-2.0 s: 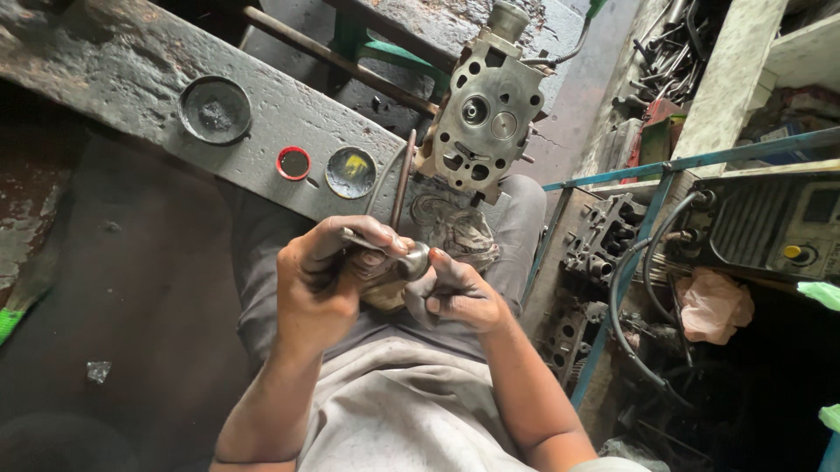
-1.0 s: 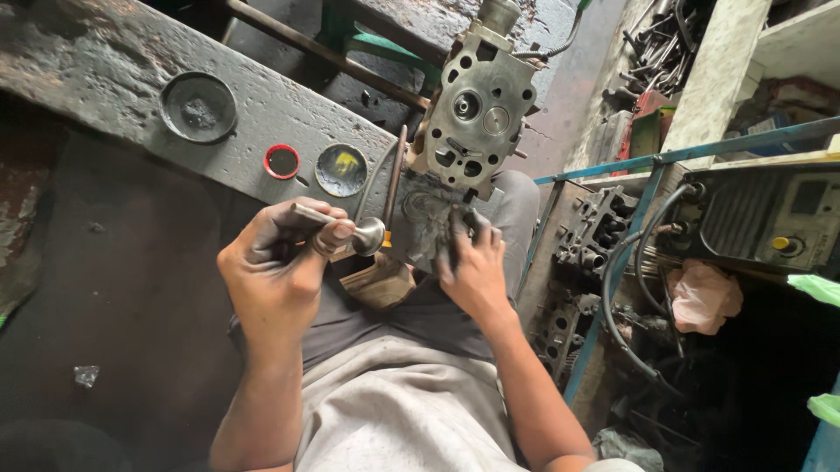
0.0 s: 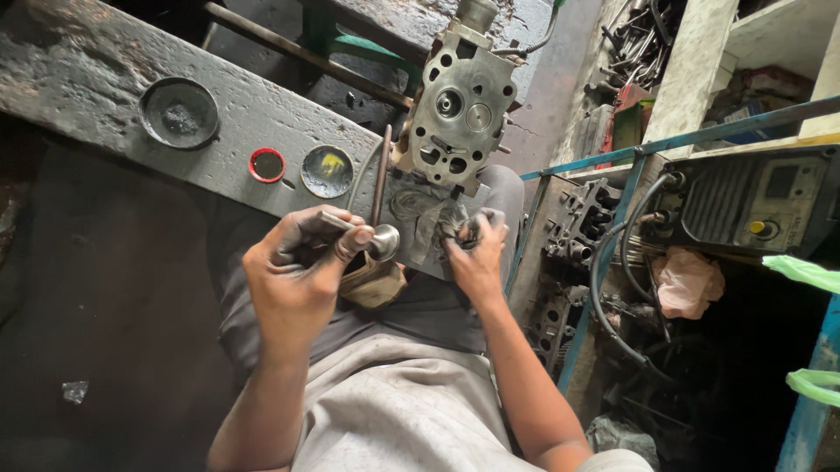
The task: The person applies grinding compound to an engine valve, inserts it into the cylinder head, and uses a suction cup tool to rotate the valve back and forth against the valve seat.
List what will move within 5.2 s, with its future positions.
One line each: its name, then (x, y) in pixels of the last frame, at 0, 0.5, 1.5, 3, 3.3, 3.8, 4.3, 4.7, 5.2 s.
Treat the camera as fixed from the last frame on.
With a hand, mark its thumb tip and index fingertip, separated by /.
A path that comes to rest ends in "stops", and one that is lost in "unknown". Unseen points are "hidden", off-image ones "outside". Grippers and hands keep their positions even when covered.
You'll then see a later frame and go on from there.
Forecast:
metal engine valve: (366, 233) (417, 249) (480, 100) (451, 96) stops
left hand: (362, 230)/(348, 216) (402, 265)/(403, 256) (416, 81)/(391, 58) (455, 42)/(420, 61) (453, 48)/(416, 65) stops
right hand: (447, 240)/(464, 226) (468, 293)/(440, 233) (477, 115)/(497, 107) (439, 140)/(460, 99) (438, 139)/(450, 107) (446, 119)/(460, 80) (445, 122)/(462, 83) (445, 123)/(463, 82) (444, 116)/(460, 80)

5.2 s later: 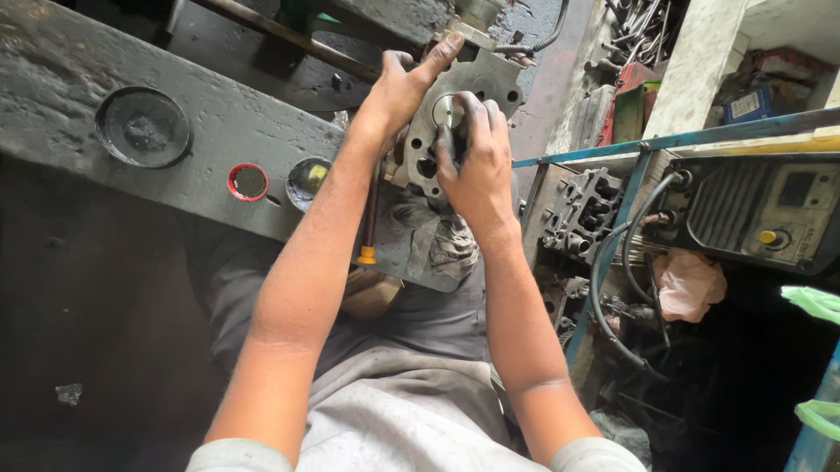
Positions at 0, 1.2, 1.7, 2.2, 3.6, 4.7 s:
left hand: (452, 51)/(409, 61) (452, 51)/(412, 62) (452, 51)/(412, 62) (454, 50)/(414, 61) (456, 51)/(416, 62) (401, 145)/(366, 117)
right hand: (445, 132)/(463, 92) (448, 133)/(464, 93) (446, 138)/(466, 92) (445, 138)/(469, 92) (446, 134)/(464, 93) (447, 259)/(462, 227)

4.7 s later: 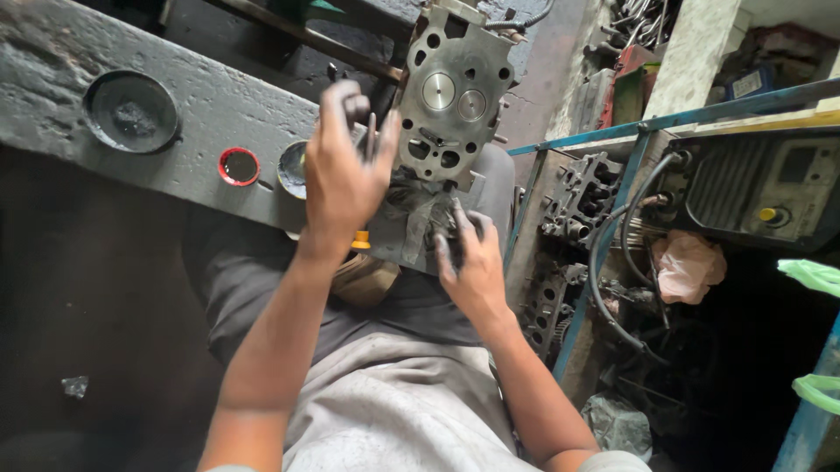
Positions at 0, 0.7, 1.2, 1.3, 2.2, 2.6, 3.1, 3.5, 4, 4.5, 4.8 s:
dirty grey rag: (430, 220) (443, 235) (439, 270) (447, 266) (402, 300) (408, 277) (442, 282) (411, 278) (394, 274) (430, 245) (433, 245)
left hand: (393, 123)/(358, 97) (410, 229)/(423, 205) (419, 280)/(405, 243) (408, 273)/(370, 240) (386, 291)/(388, 291) (390, 273)/(371, 249) (419, 299)/(423, 274) (414, 281)/(403, 262) (396, 275)/(381, 243) (421, 260)/(412, 249) (416, 257)/(401, 245)
right hand: (443, 241)/(457, 208) (450, 253)/(462, 227) (468, 270)/(474, 265) (479, 283)/(492, 286) (434, 302)/(423, 271) (455, 273)/(457, 275) (450, 300)/(456, 239) (448, 302)/(437, 258) (405, 326)/(389, 300) (442, 167)/(449, 142) (436, 127)/(439, 113)

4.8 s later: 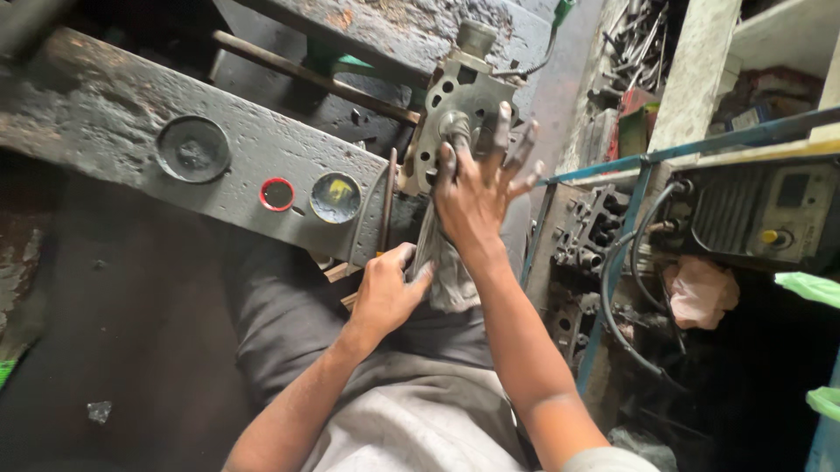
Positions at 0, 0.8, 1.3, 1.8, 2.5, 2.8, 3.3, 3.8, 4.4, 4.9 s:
dirty grey rag: (446, 256) (432, 244) (421, 275) (377, 316) (402, 293) (419, 300) (410, 303) (473, 331) (470, 301) (445, 307)
lapping stick with orange suction cup: (388, 203) (388, 203) (388, 203) (388, 203) (388, 203) (388, 203) (388, 203) (388, 203) (377, 253) (373, 329)
left hand: (431, 268)/(416, 258) (397, 249)/(396, 225) (382, 265)/(373, 268) (368, 253)/(392, 230) (385, 271)/(384, 246) (442, 331)/(420, 307) (415, 335)/(413, 327) (400, 277)/(379, 254) (370, 287)/(353, 273) (394, 300)/(351, 285)
right hand: (447, 152)/(450, 141) (455, 161)/(453, 133) (479, 244)/(499, 256) (389, 395)/(368, 373) (391, 333)/(383, 321) (392, 322)/(388, 303) (418, 337)/(421, 327) (487, 358)/(485, 321) (516, 328)/(480, 280) (482, 314)/(459, 288)

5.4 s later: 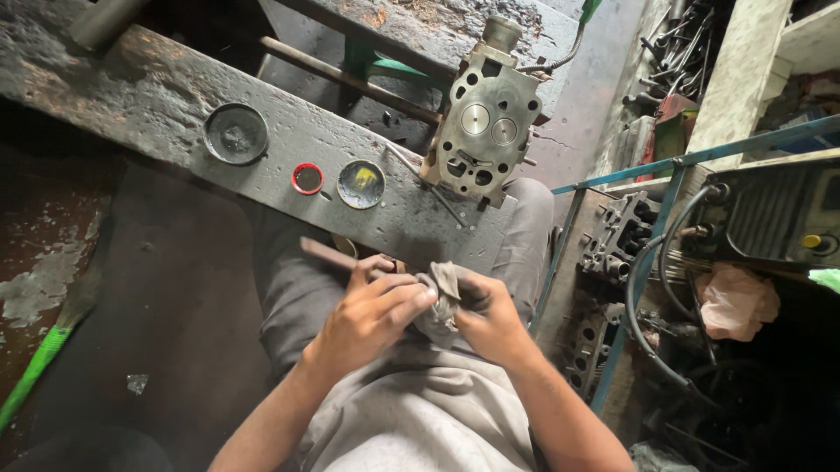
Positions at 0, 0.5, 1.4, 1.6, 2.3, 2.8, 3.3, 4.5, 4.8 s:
dirty grey rag: (444, 296) (444, 306) (450, 289) (455, 291) (442, 288) (443, 280) (440, 277) (450, 256) (440, 262)
lapping stick with orange suction cup: (361, 266) (364, 285) (360, 278) (361, 267) (346, 274) (367, 260) (378, 265) (416, 256) (424, 245)
left hand: (411, 308)/(428, 293) (396, 296)/(403, 278) (403, 299)/(407, 289) (408, 290)/(406, 284) (385, 313)/(401, 291) (401, 286)/(396, 271) (419, 292)/(395, 284) (413, 311)/(417, 322) (426, 308)/(428, 313)
right hand: (439, 304)/(428, 281) (438, 294)/(428, 273) (471, 299)/(442, 282) (448, 284)/(437, 269) (460, 297)/(430, 279) (444, 269)/(432, 263) (420, 280)/(413, 265) (454, 237)/(448, 223) (442, 240)/(434, 240)

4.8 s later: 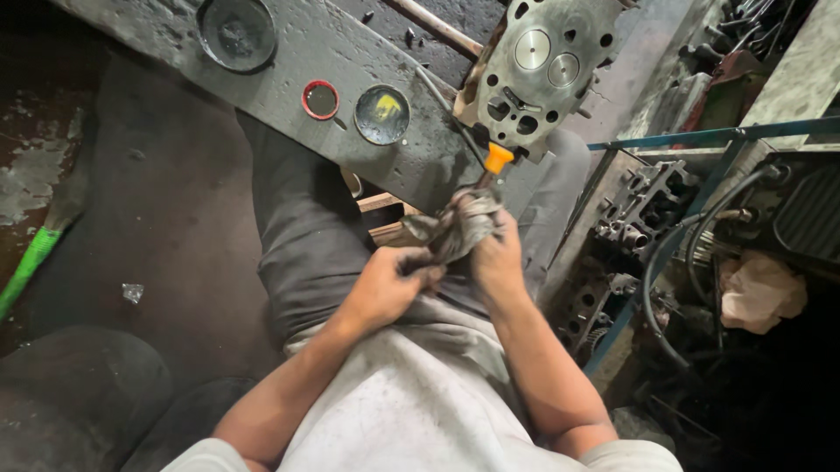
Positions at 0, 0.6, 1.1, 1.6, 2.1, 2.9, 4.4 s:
dirty grey rag: (459, 227) (500, 209) (448, 242) (433, 278) (450, 219) (460, 198) (447, 163)
lapping stick with orange suction cup: (466, 216) (481, 220) (468, 194) (419, 228) (353, 187) (463, 199) (550, 69)
left hand: (437, 274)/(437, 279) (450, 278)/(452, 285) (409, 230)/(417, 209) (415, 200)/(429, 196) (331, 146)/(296, 122) (418, 152)/(427, 148) (457, 190)/(456, 170)
right hand: (467, 202)/(456, 201) (501, 178)/(499, 147) (451, 236)/(448, 218) (417, 282)/(406, 265) (470, 232)/(456, 194) (458, 238)/(469, 203) (657, 45)/(613, 68)

